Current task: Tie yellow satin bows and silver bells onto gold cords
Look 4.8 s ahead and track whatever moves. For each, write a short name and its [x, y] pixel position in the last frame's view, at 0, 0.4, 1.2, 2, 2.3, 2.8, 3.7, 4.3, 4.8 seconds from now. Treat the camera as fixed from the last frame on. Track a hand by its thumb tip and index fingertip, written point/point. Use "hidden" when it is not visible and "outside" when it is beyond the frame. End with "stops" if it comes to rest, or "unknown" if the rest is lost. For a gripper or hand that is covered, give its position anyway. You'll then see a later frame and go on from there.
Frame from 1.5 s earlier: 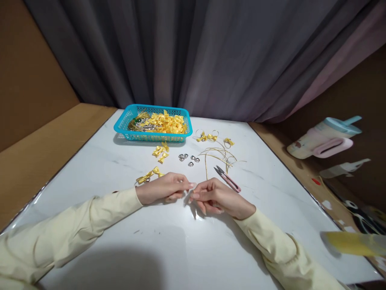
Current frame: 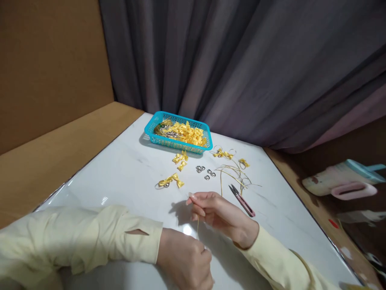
yellow satin bow: [181, 160] [181, 160] hidden [187, 156] [185, 163] [211, 191] [210, 204] [210, 200] [210, 200]
thin gold cord: [198, 224] [213, 223] [226, 223] [226, 220] [229, 221] hidden hidden hidden hidden
left hand: [208, 278]/[193, 272] [216, 288]/[205, 273] unknown
right hand: [190, 196]/[188, 205] [215, 187]/[215, 191] [253, 193]/[249, 194] [249, 196]/[244, 198] [246, 199]/[242, 203] [232, 206]/[225, 206] [225, 206]/[222, 214] [224, 210]/[222, 219] [225, 212]/[224, 225]

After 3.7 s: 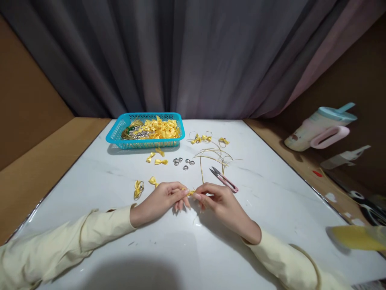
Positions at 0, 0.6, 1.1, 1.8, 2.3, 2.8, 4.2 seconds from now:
yellow satin bow: [189, 193] [190, 190] stops
right hand: [194, 193]/[195, 202] [197, 197]/[197, 207] [199, 198]/[200, 212] [200, 200]/[198, 213] [200, 201]/[198, 213] [200, 193]/[200, 205] [201, 196]/[195, 202]

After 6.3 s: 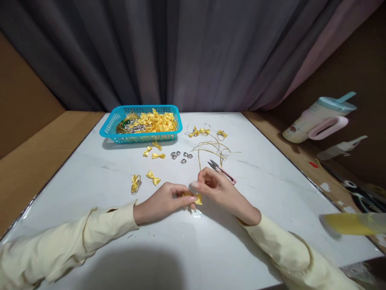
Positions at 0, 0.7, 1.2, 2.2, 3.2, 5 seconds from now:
yellow satin bow: [194, 198] [197, 219] [194, 200] [193, 200] [189, 199] [185, 174]
silver bell: [190, 156] [190, 156] [190, 156] [190, 156] [185, 158] [184, 181]
thin gold cord: hidden [212, 175] [221, 174] [200, 179] hidden [209, 198]
left hand: [196, 198]/[196, 207] [199, 217]/[194, 230] [196, 198]/[195, 202] [195, 194]/[193, 201] [191, 194]/[188, 200] [182, 177]/[187, 175]
right hand: [192, 184]/[200, 186] [220, 153]/[226, 170] [242, 141]/[239, 150] [204, 157]/[209, 162] [189, 159]/[184, 157] [245, 215]/[248, 240]

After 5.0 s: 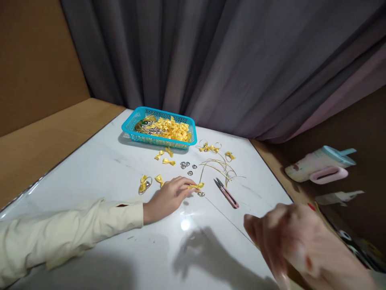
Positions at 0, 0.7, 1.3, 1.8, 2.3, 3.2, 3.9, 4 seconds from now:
yellow satin bow: [197, 187] [198, 188] [198, 188] [198, 189] [198, 189] [197, 192] [200, 197] [201, 199]
silver bell: [201, 194] [191, 202] [191, 200] [191, 199] [191, 199] hidden [200, 207] [203, 207]
thin gold cord: [226, 217] [206, 202] [203, 205] [202, 205] [202, 204] hidden hidden hidden
left hand: [194, 189]/[197, 188] [198, 187]/[196, 192] [198, 187]/[197, 193] [198, 188]/[197, 195] [197, 188]/[197, 196] [198, 193]/[197, 198] [197, 197]/[198, 202] [197, 200]/[199, 208]
right hand: [276, 242]/[273, 267] [212, 197]/[207, 198] [211, 199]/[213, 194] [209, 198]/[213, 198] [209, 200]/[213, 200] [204, 207]/[198, 211] [202, 196]/[204, 190] [205, 192]/[203, 196]

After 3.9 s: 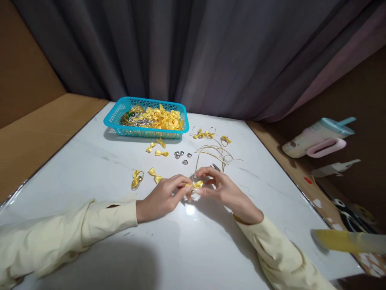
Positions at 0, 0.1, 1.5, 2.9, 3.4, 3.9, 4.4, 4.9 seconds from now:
yellow satin bow: [194, 185] [195, 188] [209, 214] [204, 203] [203, 201] [209, 217] [213, 225] [211, 223]
silver bell: [194, 196] [197, 196] hidden [191, 213] [190, 212] [199, 224] [208, 233] [206, 229]
thin gold cord: hidden hidden [207, 197] [208, 184] [208, 184] [212, 192] [215, 195] [209, 193]
left hand: [191, 186]/[193, 191] [191, 189]/[194, 197] [201, 213]/[206, 218] [200, 200]/[199, 209] [201, 196]/[197, 205] [206, 211]/[200, 218] [209, 219]/[205, 230] [208, 216]/[204, 227]
right hand: [196, 185]/[199, 178] [199, 180]/[198, 184] [208, 163]/[209, 175] [215, 158]/[216, 167] [216, 158]/[219, 166] [218, 156]/[221, 165] [220, 155]/[223, 165] [219, 158]/[216, 158]

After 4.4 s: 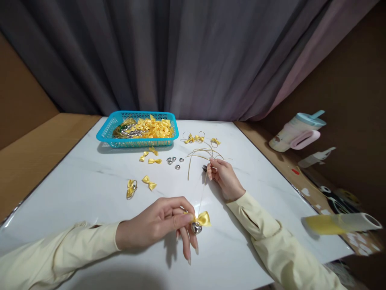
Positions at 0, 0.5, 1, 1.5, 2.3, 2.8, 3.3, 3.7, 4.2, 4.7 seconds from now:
yellow satin bow: [198, 219] [198, 218] [186, 185] [186, 189] [190, 181] [169, 203] [171, 199] stops
silver bell: [197, 228] [196, 226] [184, 191] hidden hidden hidden [180, 201] stops
thin gold cord: [203, 193] [197, 193] hidden hidden hidden hidden hidden hidden [184, 211] [184, 211]
thin gold cord: [191, 159] [191, 159] [191, 159] [191, 159] [191, 159] [191, 159] [191, 159] [189, 160] [189, 170] [189, 179]
left hand: [196, 215]/[194, 226] [196, 213]/[194, 224] [183, 185]/[183, 193] [183, 188]/[182, 197] [181, 180]/[180, 178] unknown
right hand: [208, 157]/[212, 166] [207, 159]/[205, 159] [196, 172]/[194, 187] [184, 198]/[190, 199] [194, 182]/[195, 189] [171, 197]/[167, 190] [190, 174]/[178, 170] [189, 162]/[188, 168] [185, 174]/[182, 175] [193, 169]/[185, 166]

